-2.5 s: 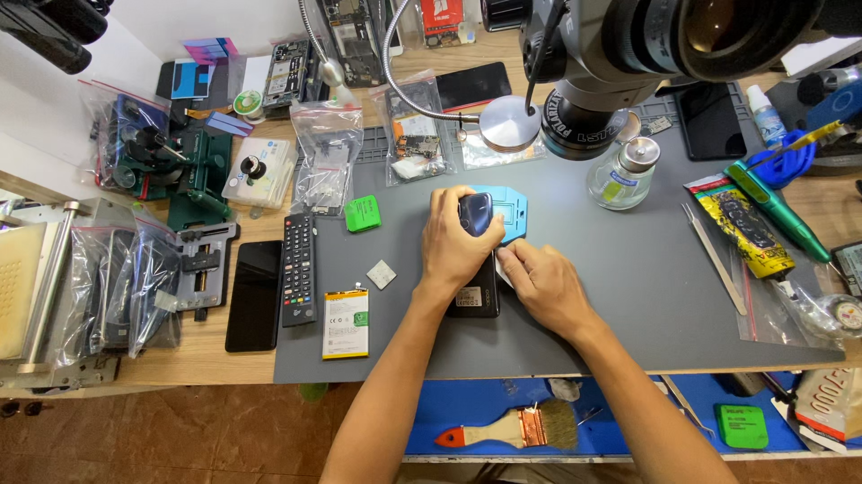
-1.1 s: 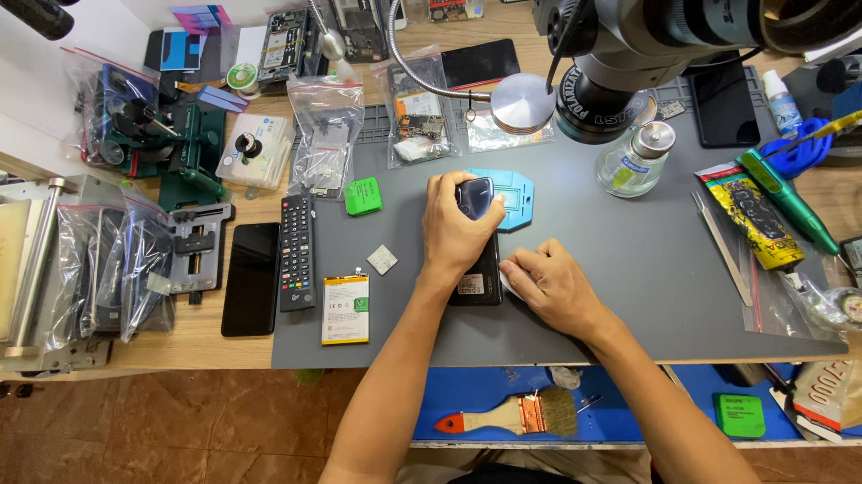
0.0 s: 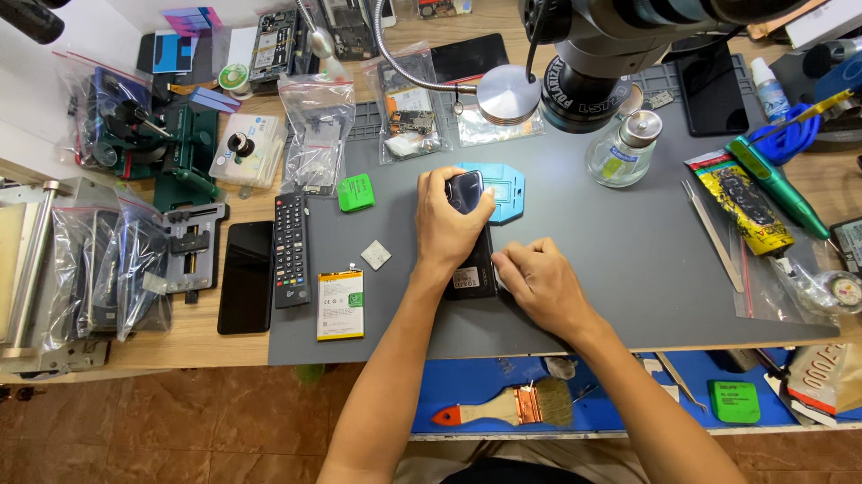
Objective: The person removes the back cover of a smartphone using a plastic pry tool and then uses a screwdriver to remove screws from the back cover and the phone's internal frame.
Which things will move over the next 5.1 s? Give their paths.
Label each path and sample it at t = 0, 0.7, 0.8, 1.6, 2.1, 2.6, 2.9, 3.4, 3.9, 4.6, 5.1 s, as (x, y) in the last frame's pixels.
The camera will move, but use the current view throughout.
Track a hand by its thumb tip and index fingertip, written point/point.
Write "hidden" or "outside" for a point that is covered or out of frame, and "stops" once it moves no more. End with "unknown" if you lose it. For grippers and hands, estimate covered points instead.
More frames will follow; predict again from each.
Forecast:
dark blue smartphone with white sticker: (470, 237) (464, 252) (466, 254) (460, 292) (474, 261) stops
light blue octagonal holder: (485, 192) (485, 192) (485, 192) (484, 212) (503, 284) stops
flat white plastic pry tool: (504, 278) (515, 260) (522, 254) (514, 191) (570, 253) (560, 242) (555, 238) (550, 234) (523, 234) (548, 246) (539, 253)
left hand: (492, 193)/(462, 176) (487, 236)/(438, 194) (487, 244)/(440, 202) (466, 331)/(449, 260) (485, 301)/(460, 237) (521, 304)/(498, 237) (519, 305)/(497, 239) (520, 306)/(496, 239) (520, 308)/(498, 240) (524, 298)/(506, 236) (524, 295)/(508, 235)
right hand: (500, 260)/(510, 278) (508, 240)/(522, 258) (516, 236)/(525, 257) (482, 209)/(482, 178) (555, 219)/(545, 224) (556, 226)/(556, 236) (548, 227)/(543, 230) (541, 220)/(539, 225) (509, 220)/(521, 227) (538, 232)/(549, 250) (537, 235)/(545, 255)

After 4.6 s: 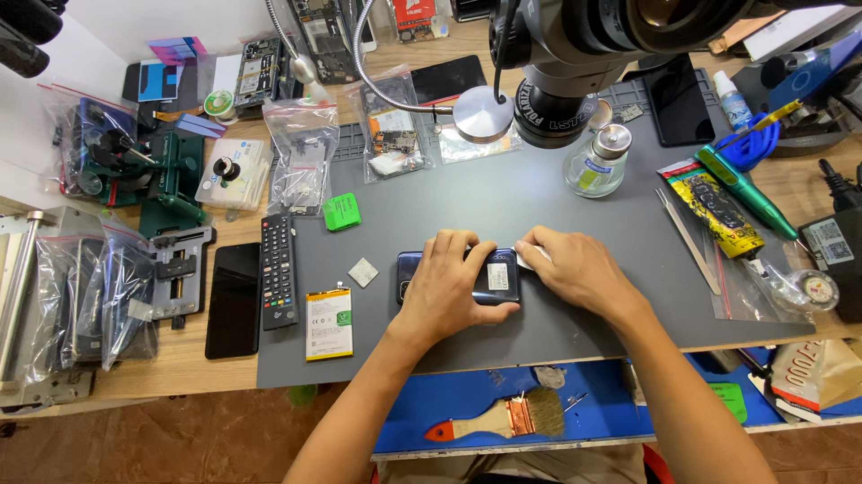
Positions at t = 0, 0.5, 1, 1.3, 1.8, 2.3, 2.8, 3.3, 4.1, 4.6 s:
dark blue smartphone with white sticker: (459, 276) (458, 276) (458, 276) (458, 276) (458, 277) (457, 276) (457, 278) (457, 273) (468, 290) (471, 289)
flat white plastic pry tool: (532, 257) (523, 264) (525, 275) (525, 278) (525, 279) (524, 283) (525, 305) (523, 278) (513, 249) (511, 248)
left hand: (511, 309)/(491, 248) (511, 307)/(493, 248) (510, 307)/(493, 248) (509, 306)/(492, 247) (510, 306)/(492, 248) (510, 305)/(493, 247) (512, 306)/(491, 248) (465, 305)/(448, 248) (489, 360)/(466, 281) (497, 360)/(468, 279)
right hand: (521, 244)/(534, 261) (521, 247)/(530, 266) (522, 257)/(535, 276) (520, 260)/(535, 279) (521, 259)/(533, 277) (519, 262)/(533, 281) (520, 284)/(538, 304) (519, 259)/(532, 279) (505, 230)/(518, 248) (505, 226)/(524, 251)

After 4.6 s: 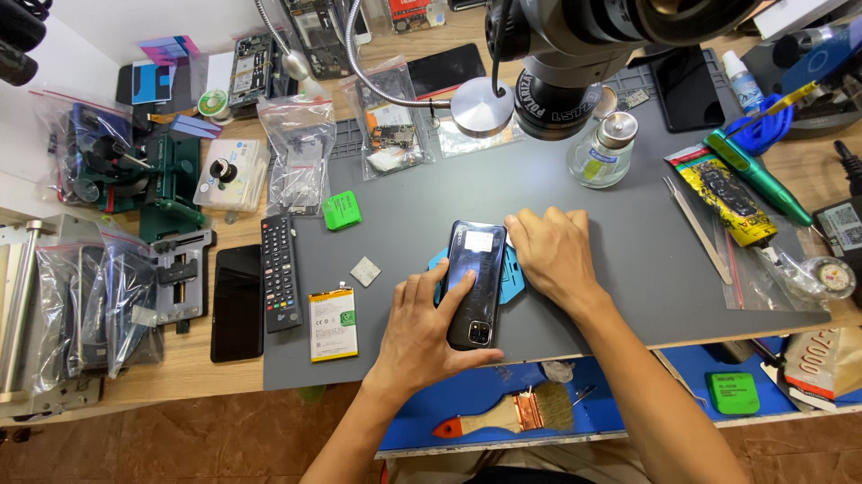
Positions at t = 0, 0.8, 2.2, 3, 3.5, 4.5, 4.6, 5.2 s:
flat white plastic pry tool: (513, 241) hidden (512, 313) (544, 286) hidden hidden hidden (564, 305)
left hand: (501, 356)/(470, 275) (511, 353)/(471, 274) (501, 347)/(467, 271) (512, 343)/(472, 247) (514, 341)/(471, 248) (513, 340)/(470, 246) (513, 340)/(470, 246) (508, 333)/(458, 239)
right hand: (506, 219)/(527, 243) (499, 250)/(523, 269) (511, 293)/(526, 316) (498, 254)/(518, 274) (496, 240)/(517, 263) (501, 300)/(517, 314) (500, 306)/(518, 320) (549, 286)/(562, 286)

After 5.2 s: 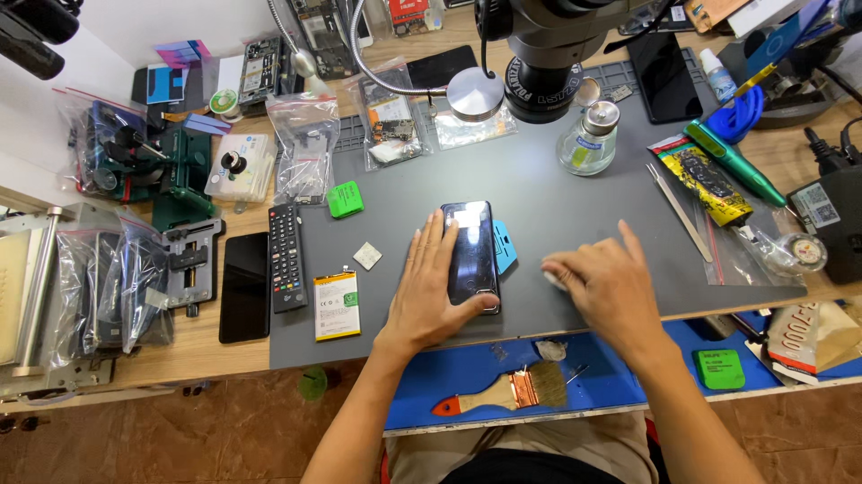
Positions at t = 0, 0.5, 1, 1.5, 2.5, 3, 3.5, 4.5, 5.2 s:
dark blue smartphone with white sticker: (470, 258) (467, 254) (478, 259) (484, 264) (444, 219) (440, 233) (434, 231) (436, 226) (433, 225)
flat white plastic pry tool: (556, 280) (605, 249) stops
left hand: (504, 307)/(456, 223) (441, 204)/(447, 202) (461, 221)/(457, 196) (471, 228)/(460, 194) (463, 227)/(425, 180) (453, 236)/(411, 193) (447, 244)/(408, 201) (415, 221)/(432, 193) (416, 227)/(430, 198)
right hand: (543, 266)/(555, 267) (447, 281)/(493, 220) (455, 291)/(487, 221) (492, 251)/(479, 232) (479, 239)/(466, 199) (462, 248)/(447, 229) (469, 250)/(458, 227) (466, 209)/(438, 191) (463, 212)/(455, 204)

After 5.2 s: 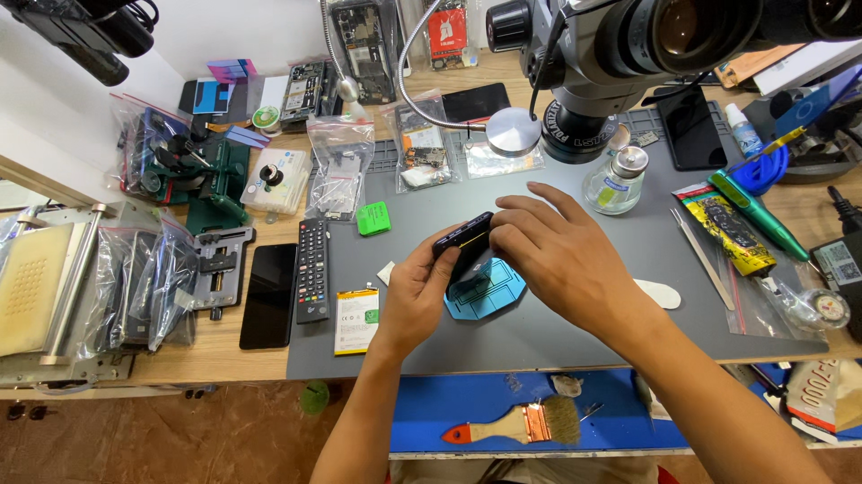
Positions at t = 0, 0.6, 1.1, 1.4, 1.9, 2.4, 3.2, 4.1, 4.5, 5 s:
left hand: (448, 252)/(464, 225) (449, 256)/(463, 231) (457, 255)/(471, 232) (447, 254)/(461, 232) (447, 255)/(460, 233) (440, 251)/(453, 230) (443, 251)/(454, 228) (458, 243)/(453, 208) (465, 234)/(442, 215) (474, 238)/(449, 215)
right hand: (495, 242)/(490, 233) (506, 258)/(501, 249) (504, 255)/(507, 250) (497, 263)/(504, 261) (487, 266)/(496, 264) (485, 272)/(508, 278) (495, 276)/(516, 281) (495, 273)/(490, 238) (494, 304)/(494, 276) (501, 307)/(493, 284)

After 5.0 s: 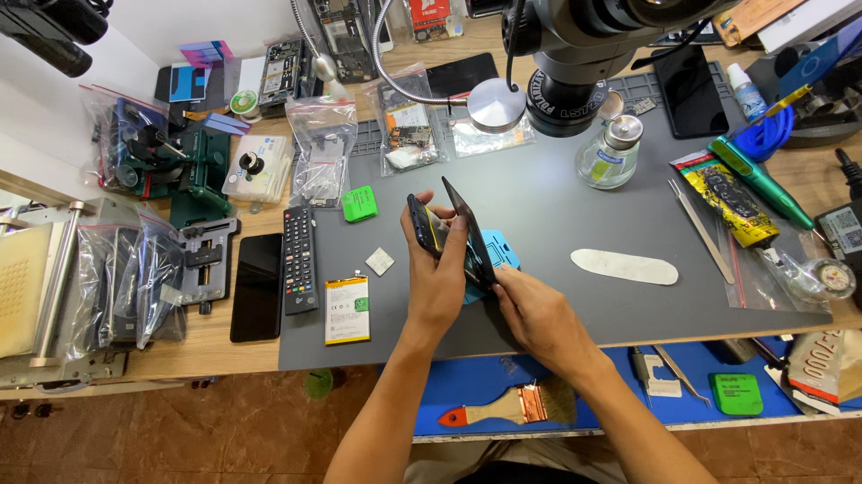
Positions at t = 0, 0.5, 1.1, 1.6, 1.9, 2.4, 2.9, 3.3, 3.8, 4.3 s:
dark blue smartphone with white sticker: (454, 245) (457, 247) (434, 253) (443, 215) (445, 221) (446, 226) (446, 228) (448, 227) (445, 227) (427, 224)
flat white plastic pry tool: (625, 266) (625, 266) (625, 266) (613, 266) (612, 268) (502, 250) (489, 252) (490, 258) (491, 271) (508, 258)
left hand: (459, 221)/(433, 198) (454, 224)/(431, 201) (411, 238)/(411, 213) (410, 165)/(462, 162) (410, 160)/(468, 170) (416, 168)/(472, 175) (419, 167)/(474, 174) (422, 168)/(477, 176) (414, 172)/(467, 176) (383, 178)/(434, 164)
right hand: (492, 291)/(483, 267) (496, 288)/(488, 271) (480, 296)/(477, 272) (601, 276)/(604, 260) (598, 273)/(597, 250) (504, 242)/(508, 248) (491, 244)/(493, 251) (489, 252)/(491, 257) (493, 267)/(496, 270) (508, 253)/(504, 260)

